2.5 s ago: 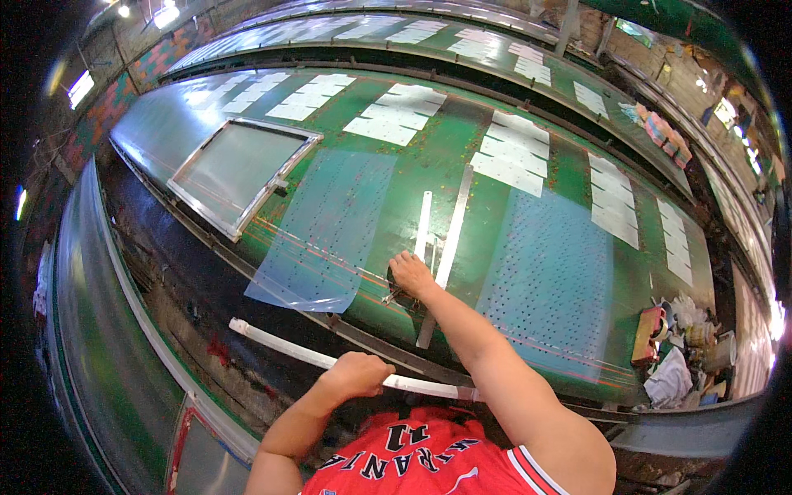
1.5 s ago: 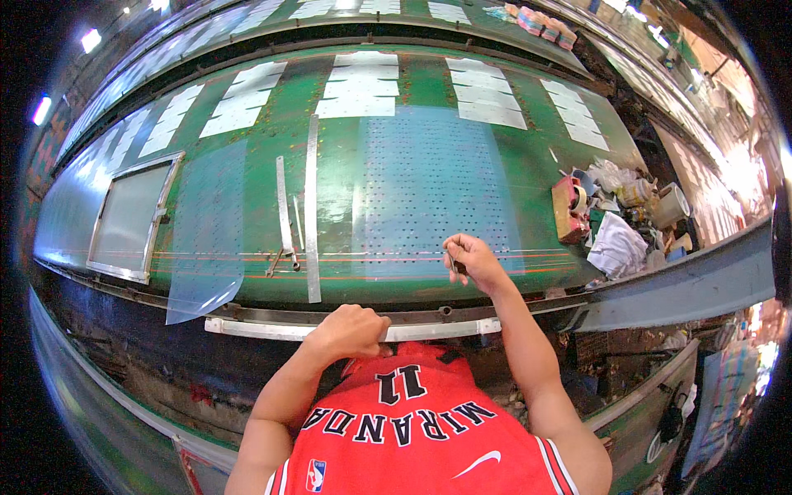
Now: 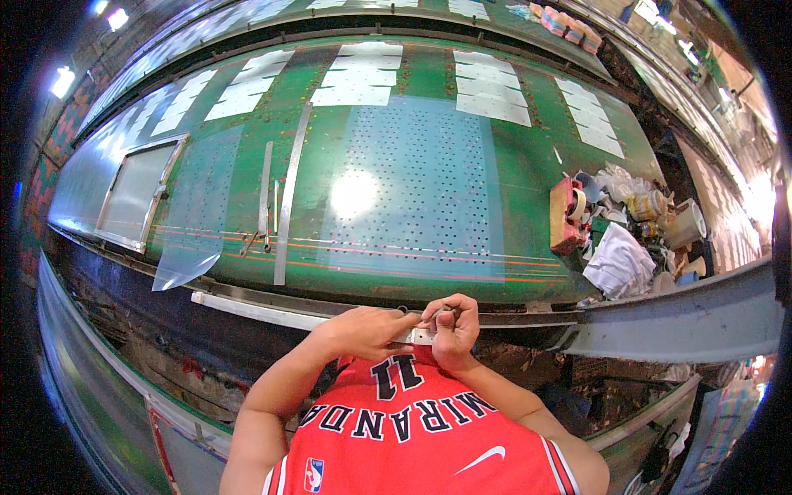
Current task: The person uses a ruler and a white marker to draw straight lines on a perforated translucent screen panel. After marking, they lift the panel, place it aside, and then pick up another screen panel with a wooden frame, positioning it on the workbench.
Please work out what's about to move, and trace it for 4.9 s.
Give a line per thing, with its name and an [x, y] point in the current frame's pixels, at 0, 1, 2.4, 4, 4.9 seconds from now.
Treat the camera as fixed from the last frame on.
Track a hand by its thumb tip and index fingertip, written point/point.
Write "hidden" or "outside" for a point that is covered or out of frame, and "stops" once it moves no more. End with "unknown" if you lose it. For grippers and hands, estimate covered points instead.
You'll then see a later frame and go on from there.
long white metal bar: [309, 322] [320, 314] [301, 339] [303, 342] [306, 345]
small dark hex key tool: [441, 312] [459, 319] hidden hidden hidden
left hand: [407, 354]/[413, 322] [431, 339]/[425, 316] [401, 364]/[397, 350] [402, 378]/[398, 355] [403, 376]/[398, 357]
right hand: [442, 316]/[445, 299] [459, 316]/[460, 308] [402, 372]/[414, 357] [410, 384]/[435, 357] [407, 376]/[417, 372]

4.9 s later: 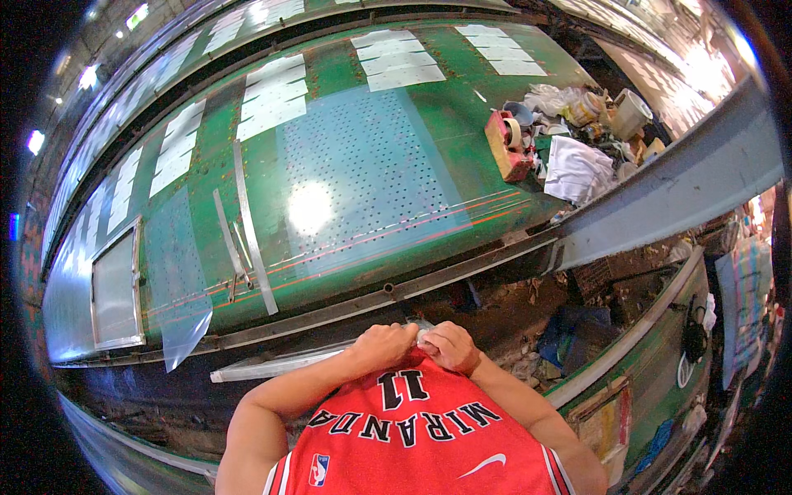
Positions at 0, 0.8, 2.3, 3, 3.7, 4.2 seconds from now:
long white metal bar: [319, 356] [322, 355] [320, 355] [285, 368] [264, 380] [275, 368]
left hand: [416, 349]/[404, 333] [412, 344]/[403, 334] [411, 342]/[403, 332] [364, 360]/[361, 348] [335, 367]/[328, 361] [351, 364]/[349, 359]
right hand: [418, 346]/[425, 338] [423, 356]/[435, 329] [430, 347]/[445, 321] [349, 367]/[357, 365] [316, 348]/[326, 356] [337, 357]/[341, 350]

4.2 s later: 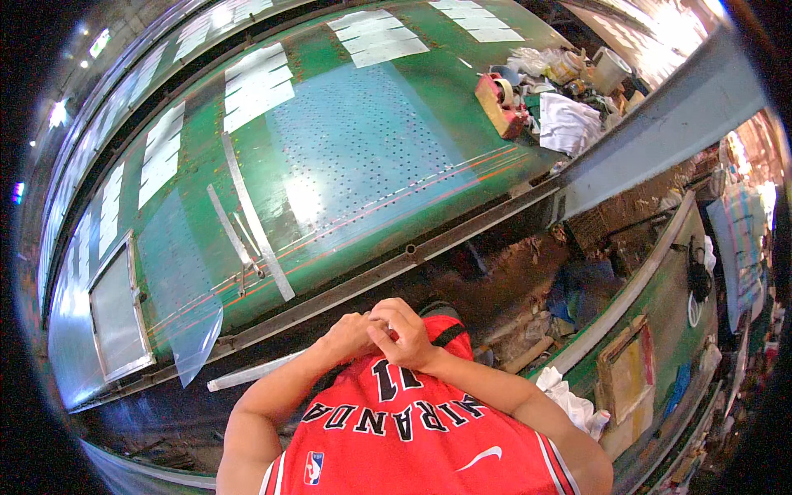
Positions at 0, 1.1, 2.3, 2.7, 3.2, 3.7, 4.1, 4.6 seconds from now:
long white metal bar: [301, 358] [336, 342] [338, 342] [337, 339] [333, 340] [330, 340] [323, 338] [323, 333]
left hand: [380, 338]/[377, 333] [425, 317]/[412, 304] [422, 316]/[409, 303] [422, 314]/[410, 300] [418, 312]/[404, 299] [413, 316]/[399, 304] [403, 320]/[389, 310] [403, 317]/[388, 306]
right hand: [370, 328]/[374, 319] [498, 261]/[495, 264] [494, 267]/[493, 271] [498, 265]/[496, 270] [510, 299]/[507, 299] [497, 344]/[496, 346] [488, 347]/[488, 348] [484, 347]/[487, 347]

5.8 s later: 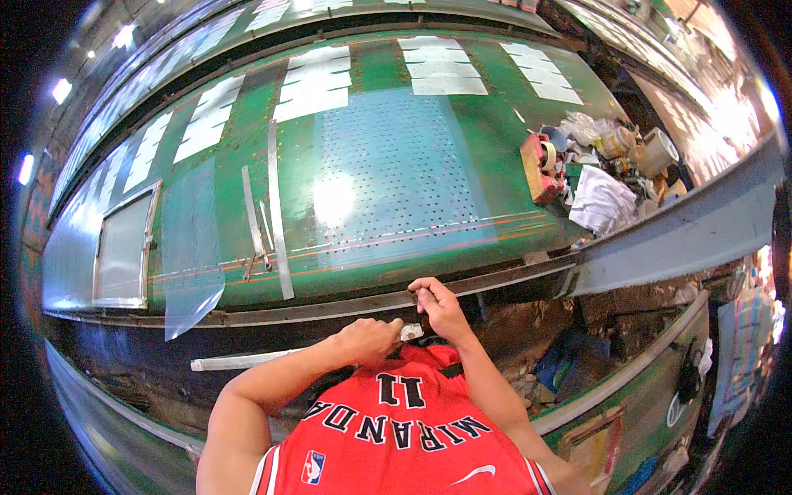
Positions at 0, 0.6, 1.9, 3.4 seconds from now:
long white metal bar: [304, 354] [310, 362] [236, 359] [245, 338]
small dark hex key tool: [420, 301] [375, 279] hidden [295, 228]
small metal wrench: [249, 269] [249, 269] [241, 274] [313, 274]
left hand: [398, 344]/[388, 332] [400, 344]/[393, 335] [312, 356]/[306, 346] [337, 347]/[323, 329]
right hand: [420, 294]/[410, 289] [374, 283]/[366, 277] [256, 272]/[254, 268] [344, 283]/[333, 277]

